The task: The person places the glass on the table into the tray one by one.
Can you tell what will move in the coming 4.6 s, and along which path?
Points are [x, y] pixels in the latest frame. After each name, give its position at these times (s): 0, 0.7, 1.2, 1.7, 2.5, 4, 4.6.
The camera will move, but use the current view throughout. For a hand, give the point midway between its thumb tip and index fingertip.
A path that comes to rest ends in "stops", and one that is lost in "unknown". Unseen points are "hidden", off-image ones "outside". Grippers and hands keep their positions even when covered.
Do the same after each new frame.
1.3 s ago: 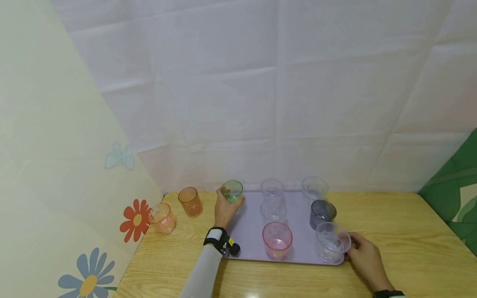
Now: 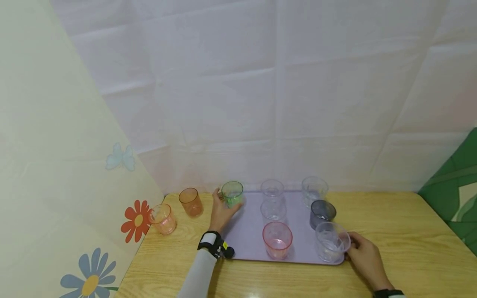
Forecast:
left hand: [239, 196] [236, 198] [232, 201] [223, 205] [214, 211] unknown

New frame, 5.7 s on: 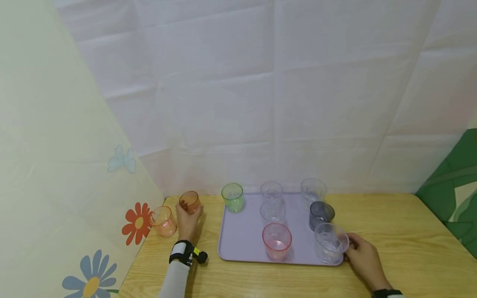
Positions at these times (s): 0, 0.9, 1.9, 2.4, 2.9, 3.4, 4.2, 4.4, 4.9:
dark amber glass: [191, 204] [190, 204] [193, 205] [196, 206] [198, 208] [201, 209] [208, 208] [210, 208] [214, 207]
left hand: [202, 204] [203, 204] [206, 205] [209, 207] [211, 209] [214, 209] [221, 208] [223, 208] [226, 208]

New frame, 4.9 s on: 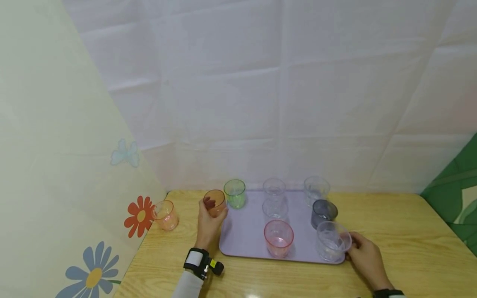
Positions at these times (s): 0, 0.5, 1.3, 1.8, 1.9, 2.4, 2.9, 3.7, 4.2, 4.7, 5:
dark amber glass: [215, 203] [219, 203] [226, 203] [230, 206] [230, 207] [231, 208] stops
left hand: [228, 204] [233, 204] [239, 204] [243, 206] [244, 207] [244, 209] [244, 209] [245, 209] [244, 209] [242, 211] [240, 214]

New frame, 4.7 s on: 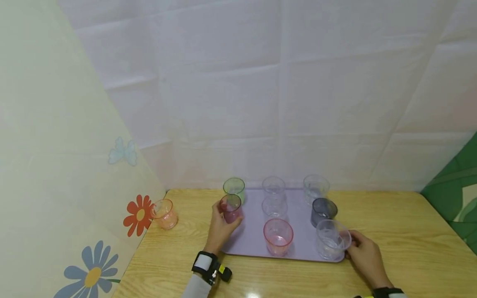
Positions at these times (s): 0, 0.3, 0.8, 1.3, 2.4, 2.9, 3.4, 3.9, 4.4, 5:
left hand: [242, 210] [239, 212] [229, 215] [215, 217] [185, 226] [176, 227] [171, 225] [170, 218] [168, 210] [172, 209]

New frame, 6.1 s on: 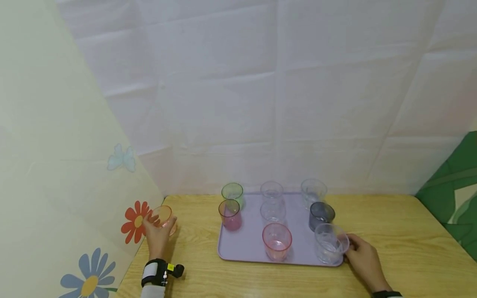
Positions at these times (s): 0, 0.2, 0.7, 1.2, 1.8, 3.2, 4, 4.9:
light orange-pink glass: [162, 219] [164, 219] [168, 221] [171, 219] [175, 218] [190, 220] [199, 223] [204, 226]
left hand: [172, 214] [172, 214] [176, 217] [180, 215] [184, 214] [201, 217] [211, 221] [216, 223]

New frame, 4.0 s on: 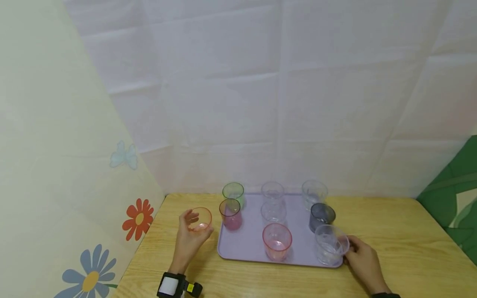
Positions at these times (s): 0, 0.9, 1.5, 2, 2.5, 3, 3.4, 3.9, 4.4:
light orange-pink glass: [200, 222] [204, 224] [210, 228] [215, 230] [219, 233] [223, 234] [226, 236] stops
left hand: [211, 220] [217, 222] [223, 226] [228, 229] [233, 231] [236, 234] [240, 236] stops

